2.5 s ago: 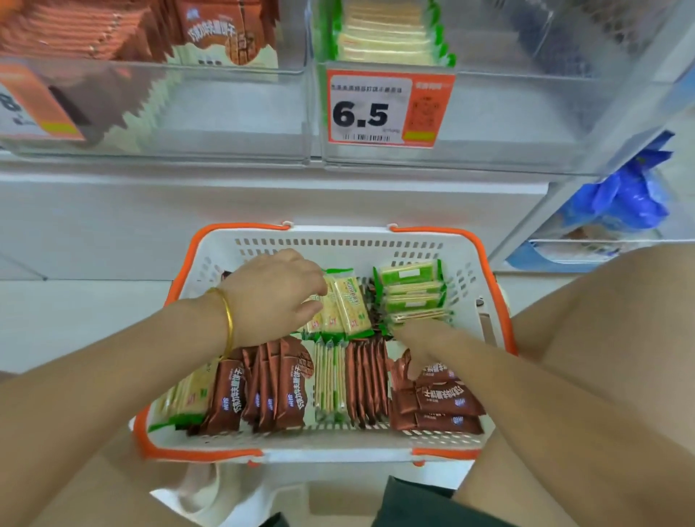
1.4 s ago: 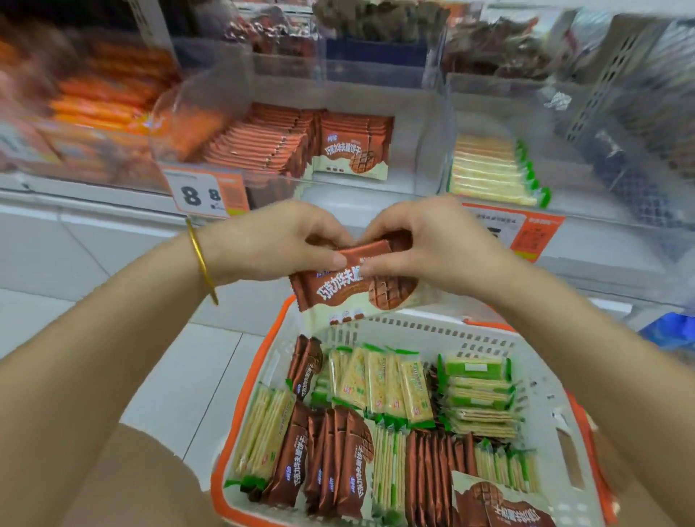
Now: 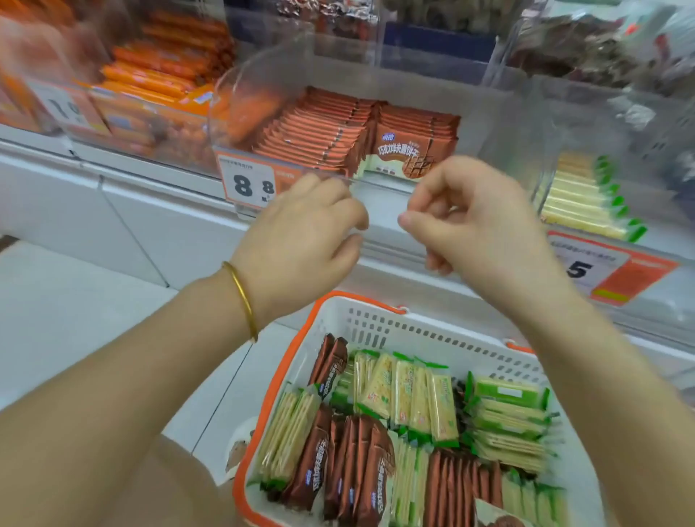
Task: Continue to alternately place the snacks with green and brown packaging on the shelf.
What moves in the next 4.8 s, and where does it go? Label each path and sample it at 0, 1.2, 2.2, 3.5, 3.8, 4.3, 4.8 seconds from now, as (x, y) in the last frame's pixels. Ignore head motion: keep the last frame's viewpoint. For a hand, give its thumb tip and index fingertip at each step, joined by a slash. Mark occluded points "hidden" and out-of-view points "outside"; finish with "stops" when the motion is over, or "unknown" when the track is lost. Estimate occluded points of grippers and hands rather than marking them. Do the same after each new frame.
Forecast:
brown chocolate wafer pack: (376, 478) (388, 351) (401, 161) (417, 172) (417, 172) hidden hidden
brown chocolate wafer pack: hidden (380, 501) hidden (375, 490) (404, 381) (429, 138) (401, 161)
left hand: (360, 231)/(359, 224) (377, 345)/(375, 333) (385, 187)/(383, 180) (386, 370)/(389, 357) (395, 369)/(393, 347) (380, 128)/(374, 81) (398, 173)/(388, 189)
right hand: (398, 214)/(414, 211) (430, 338)/(436, 335) (407, 150)/(418, 124) (377, 470)/(386, 440) (419, 375)/(418, 357) (421, 139)/(434, 118) (417, 155)/(423, 130)

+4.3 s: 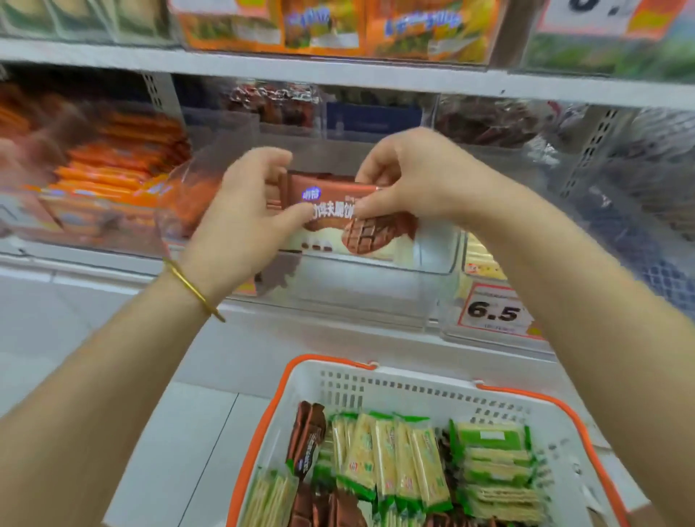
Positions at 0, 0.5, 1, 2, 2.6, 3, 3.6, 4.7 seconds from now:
brown chocolate wafer pack: (347, 511) (347, 511) (347, 511) (374, 519) (338, 296) (351, 228) stops
brown chocolate wafer pack: hidden hidden hidden outside outside outside outside (350, 476)
left hand: (311, 207)/(301, 169) (335, 242)/(333, 253) (311, 277)/(317, 266) (338, 450)/(343, 419) (323, 279)/(325, 253) (325, 257)/(322, 239) (313, 280)/(315, 257) (331, 441)/(336, 410)
right hand: (345, 215)/(354, 196) (361, 216)/(363, 194) (349, 223)/(355, 217) (369, 484)/(379, 476) (340, 289)/(348, 270) (364, 228)/(376, 213) (359, 190)/(371, 172) (364, 457)/(365, 451)

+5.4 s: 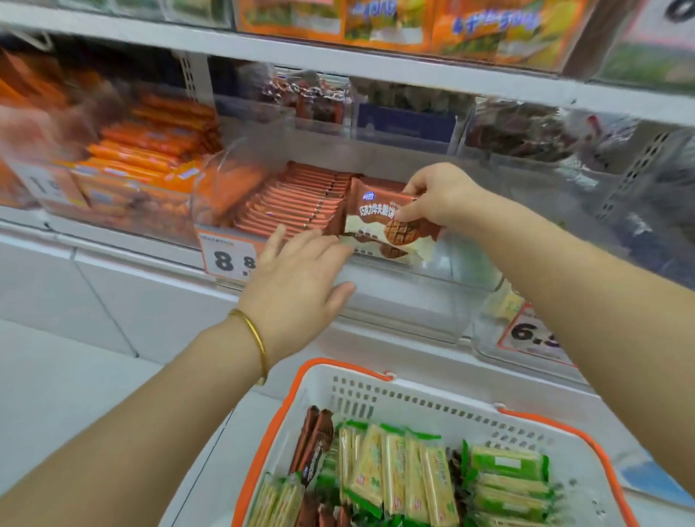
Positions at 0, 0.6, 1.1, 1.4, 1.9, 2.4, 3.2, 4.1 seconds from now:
brown chocolate wafer pack: (391, 223) (378, 239) (386, 247) (386, 247) (386, 247) hidden hidden hidden
brown chocolate wafer pack: outside outside outside outside (373, 486) (413, 243) (384, 243) (387, 257)
left hand: (350, 282)/(346, 250) (343, 290)/(347, 262) (278, 483)/(279, 459) unknown
right hand: (388, 216)/(398, 206) (390, 215)/(400, 189) (335, 510)/(324, 480) unknown

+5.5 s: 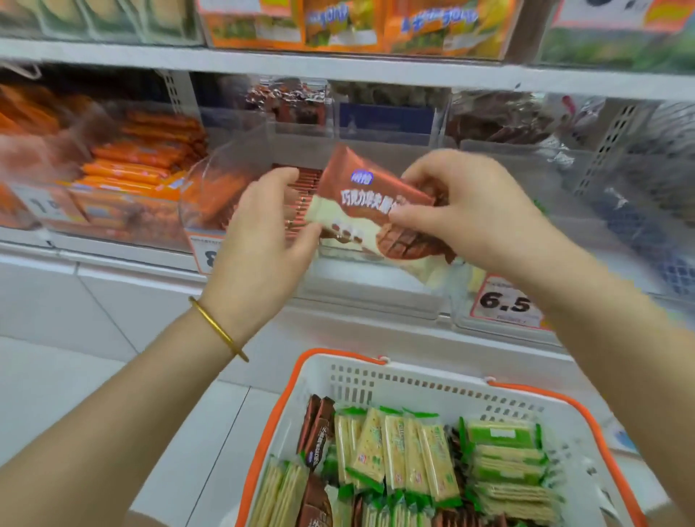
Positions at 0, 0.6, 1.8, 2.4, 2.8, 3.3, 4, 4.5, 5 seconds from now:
brown chocolate wafer pack: (380, 217) (357, 236) (363, 242) (363, 242) hidden hidden hidden hidden hidden
brown chocolate wafer pack: (317, 504) hidden outside (368, 339) (371, 227) (364, 243) stops
brown chocolate wafer pack: hidden hidden outside outside hidden hidden outside (372, 502) (382, 389)
left hand: (319, 224)/(306, 176) (318, 308)/(331, 250) (332, 441)/(341, 396) (353, 339)/(354, 323) (303, 282)/(327, 229) (294, 293)/(323, 243) (307, 459)/(314, 420) (331, 453)/(337, 418) (369, 380)/(367, 363)
right hand: (383, 212)/(394, 193) (360, 233)/(374, 196) (338, 522)/(351, 501) (384, 337)/(387, 315) (373, 220)/(386, 209) (370, 222)/(396, 190) outside/(309, 471) (375, 487)/(377, 477) (395, 386)/(394, 348)

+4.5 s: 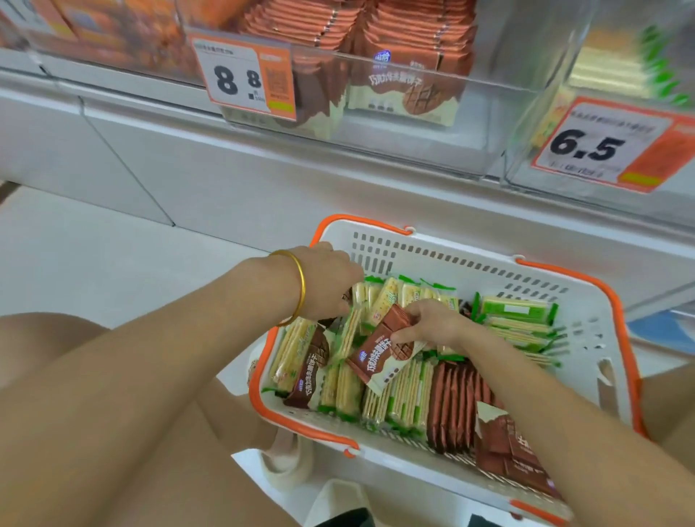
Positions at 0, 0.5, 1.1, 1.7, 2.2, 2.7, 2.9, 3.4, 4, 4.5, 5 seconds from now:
brown chocolate wafer pack: (386, 348) (416, 234) (409, 54) (397, 84) stops
green and yellow cracker pack: (296, 353) (296, 353) (296, 353) (296, 353) (296, 356) (530, 271) outside (689, 71) (620, 108) (611, 114) (596, 114)
left hand: (353, 300)/(360, 274) (401, 230)/(399, 215) (336, 115)/(344, 74) (323, 166)/(339, 133) (325, 239)/(330, 216) (492, 264)/(494, 250) (625, 191)/(650, 162) (571, 123)/(584, 81) (568, 133)/(554, 118) (551, 138)/(548, 115) (537, 139)/(533, 112)
right hand: (389, 337)/(391, 331) (429, 237)/(433, 197) (421, 50)/(443, 26) (388, 116)/(402, 104) (299, 354)/(303, 312) (511, 274)/(532, 244) (672, 217)/(691, 188) (644, 106)/(673, 85) (606, 131)/(650, 102) (602, 136)/(648, 103) (610, 124)/(638, 100)

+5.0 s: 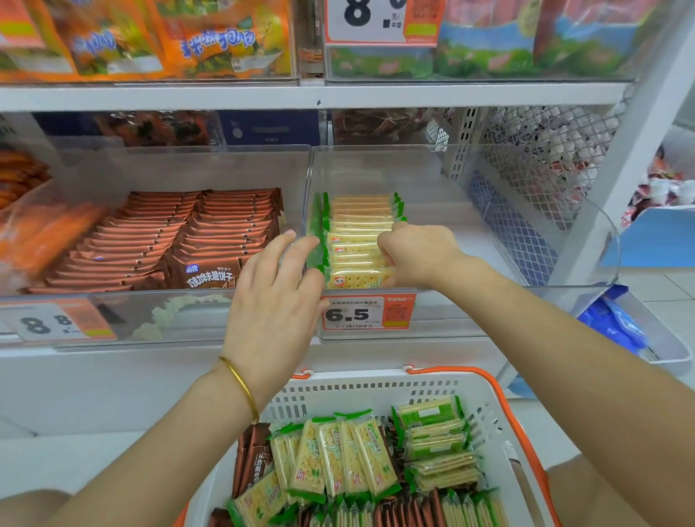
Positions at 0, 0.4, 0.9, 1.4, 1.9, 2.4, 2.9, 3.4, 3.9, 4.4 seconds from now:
green and yellow cracker pack: (376, 457) (376, 457) (376, 457) (361, 442) (370, 386) (377, 266) (374, 300) stops
green and yellow cracker pack: (433, 429) (433, 429) (433, 429) (433, 429) (433, 429) (433, 429) (433, 429) (433, 429) (426, 427) (390, 431)
left hand: (318, 312)/(304, 298) (308, 318)/(316, 293) (314, 431)/(325, 413) (348, 450)/(340, 412) (350, 391)/(365, 376) (321, 310)/(323, 276) (330, 330)/(338, 297) (369, 419)/(370, 414) (363, 408)/(363, 404) (394, 407)/(381, 360)
right hand: (381, 274)/(389, 257) (377, 277)/(397, 250) (367, 442)/(386, 440) (340, 434)/(353, 444) (384, 388)/(385, 341) (376, 269)/(379, 250) (376, 270)/(391, 252) (429, 433)/(425, 420) (426, 431)/(425, 437) (396, 396)/(406, 410)

